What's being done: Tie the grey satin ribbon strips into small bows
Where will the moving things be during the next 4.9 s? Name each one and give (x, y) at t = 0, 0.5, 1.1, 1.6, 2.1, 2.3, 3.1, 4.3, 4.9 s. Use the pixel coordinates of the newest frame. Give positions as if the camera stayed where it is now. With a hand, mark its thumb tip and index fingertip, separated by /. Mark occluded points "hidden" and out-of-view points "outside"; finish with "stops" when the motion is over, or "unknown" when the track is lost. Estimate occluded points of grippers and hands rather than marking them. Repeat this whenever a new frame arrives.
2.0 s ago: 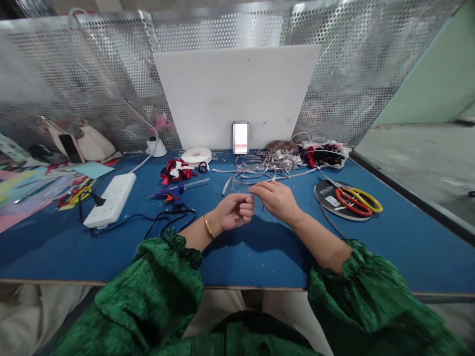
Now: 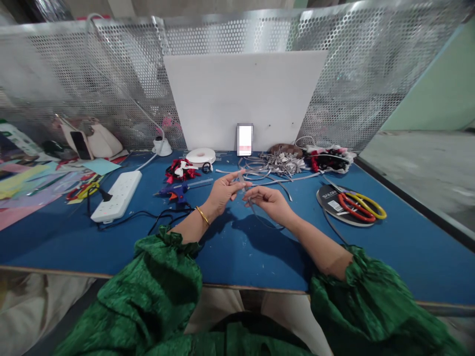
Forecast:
grey satin ribbon strip: (244, 187) (246, 191) (252, 194) (257, 192) (258, 193) (257, 195) (257, 195) (256, 194) (246, 189)
left hand: (248, 184)/(246, 171) (249, 186)/(247, 174) (254, 200)/(256, 184) (260, 208)/(265, 192) (262, 205)/(266, 193) (261, 206)/(265, 194) (259, 205)/(265, 196) (257, 199)/(264, 189) (247, 185)/(248, 176)
right hand: (251, 200)/(247, 198) (252, 201)/(245, 201) (253, 194)/(251, 198) (256, 192)/(262, 196) (256, 191)/(263, 195) (258, 188)/(261, 193) (263, 188)/(254, 185) (263, 190)/(259, 193) (251, 195)/(251, 197)

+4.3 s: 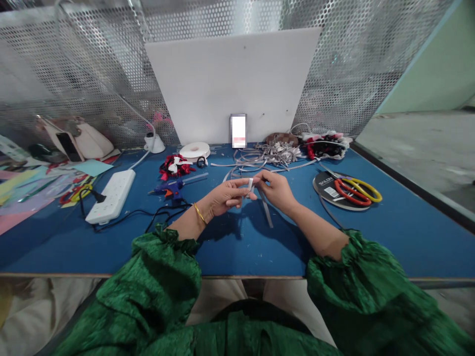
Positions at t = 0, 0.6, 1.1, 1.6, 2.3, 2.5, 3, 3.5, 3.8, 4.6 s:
grey satin ribbon strip: (251, 186) (241, 181) (240, 179) (245, 180) (250, 180) (248, 184) (250, 186) (246, 190) (252, 187) (247, 183)
left hand: (252, 191)/(259, 180) (242, 178)/(242, 168) (244, 179)/(242, 170) (251, 185)/(250, 175) (254, 193)/(257, 178) (253, 193)/(257, 179) (250, 196)/(260, 185) (255, 197)/(262, 189) (257, 196)/(260, 181) (252, 188)/(250, 174)
right hand: (258, 181)/(254, 184) (246, 187)/(246, 189) (246, 188)/(242, 191) (247, 187)/(250, 188) (250, 183)/(253, 186) (251, 182)/(253, 188) (254, 193)/(258, 197) (249, 189)/(252, 190) (261, 174)/(261, 177) (253, 182)/(258, 186)

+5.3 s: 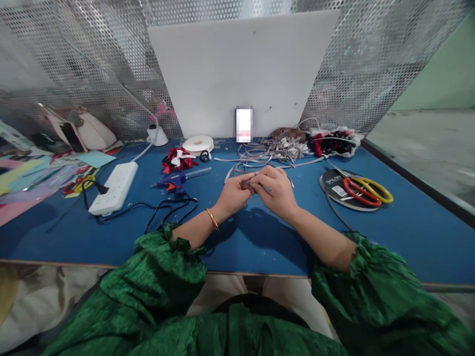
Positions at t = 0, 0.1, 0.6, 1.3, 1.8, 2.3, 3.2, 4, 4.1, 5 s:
grey satin ribbon strip: (250, 184) (251, 183) (254, 183) (256, 183) (255, 181) (253, 181) (256, 183) (256, 185) (256, 185) (260, 181)
left hand: (257, 190)/(261, 175) (256, 189)/(262, 174) (256, 190)/(262, 174) (262, 190)/(263, 174) (259, 185)/(260, 172) (258, 185)/(256, 174) (259, 188)/(259, 178) (256, 183)/(260, 183) (253, 175)/(259, 184) (254, 172)/(263, 179)
right hand: (254, 182)/(252, 188) (255, 181)/(252, 186) (257, 181)/(260, 182) (254, 181)/(257, 187) (253, 185)/(258, 187) (259, 176)/(263, 184) (257, 176)/(262, 183) (259, 178)/(262, 184) (259, 178)/(261, 183) (260, 170)/(269, 180)

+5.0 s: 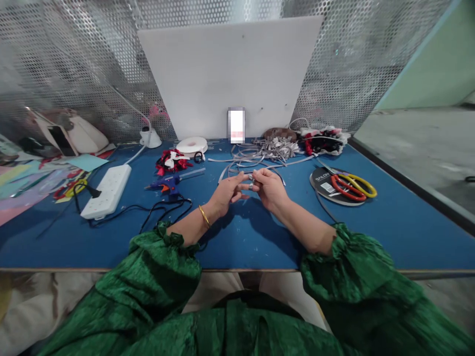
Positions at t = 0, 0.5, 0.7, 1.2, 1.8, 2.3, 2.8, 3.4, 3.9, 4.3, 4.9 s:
left hand: (246, 172)/(255, 178) (239, 174)/(248, 177) (244, 175)/(246, 187) (252, 181)/(249, 183) (250, 187)/(252, 182) (255, 184)/(249, 186) (251, 182)/(248, 182) (248, 181)/(245, 182) (247, 182)/(246, 184) (247, 187)/(246, 190) (244, 185)/(246, 185)
right hand: (252, 169)/(260, 179) (253, 170)/(258, 179) (250, 172)/(257, 181) (249, 172)/(257, 180) (251, 171)/(259, 180) (250, 171)/(259, 181) (253, 168)/(253, 171) (250, 175)/(254, 181) (249, 179)/(248, 179) (250, 181)/(244, 185) (246, 180)/(253, 182)

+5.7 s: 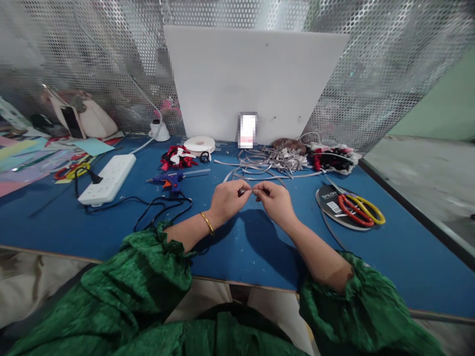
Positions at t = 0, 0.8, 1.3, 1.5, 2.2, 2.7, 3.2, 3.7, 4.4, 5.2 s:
left hand: (250, 191)/(251, 192) (255, 191)/(253, 193) (256, 189)/(252, 193) (255, 189)/(251, 193) (256, 187)/(250, 186) (256, 187)/(252, 188) (256, 188)/(252, 191) (255, 185)/(251, 188) (252, 177)/(251, 183) (259, 195)/(258, 189)
right hand: (255, 191)/(253, 194) (254, 186)/(258, 193) (255, 186)/(258, 191) (255, 186)/(257, 191) (256, 184)/(262, 189) stops

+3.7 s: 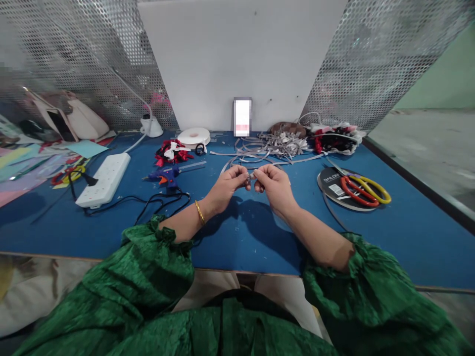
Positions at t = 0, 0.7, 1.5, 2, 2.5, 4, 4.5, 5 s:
grey satin ribbon strip: (251, 176) (250, 175) (253, 180) (254, 181) (245, 176) (247, 178) (245, 180) (242, 183)
left hand: (251, 174)/(247, 178) (246, 166)/(246, 172) (256, 184)/(254, 177) (256, 182)/(253, 183) (247, 169)/(243, 173) (249, 171)/(248, 175) (250, 173)/(244, 174) (248, 176)/(240, 178)
right hand: (253, 170)/(257, 177) (253, 168)/(259, 176) (252, 170)/(258, 178) (250, 174)/(256, 181) (248, 178)/(250, 183) (248, 176)/(251, 181) (249, 180)/(255, 190) (245, 189)/(243, 195)

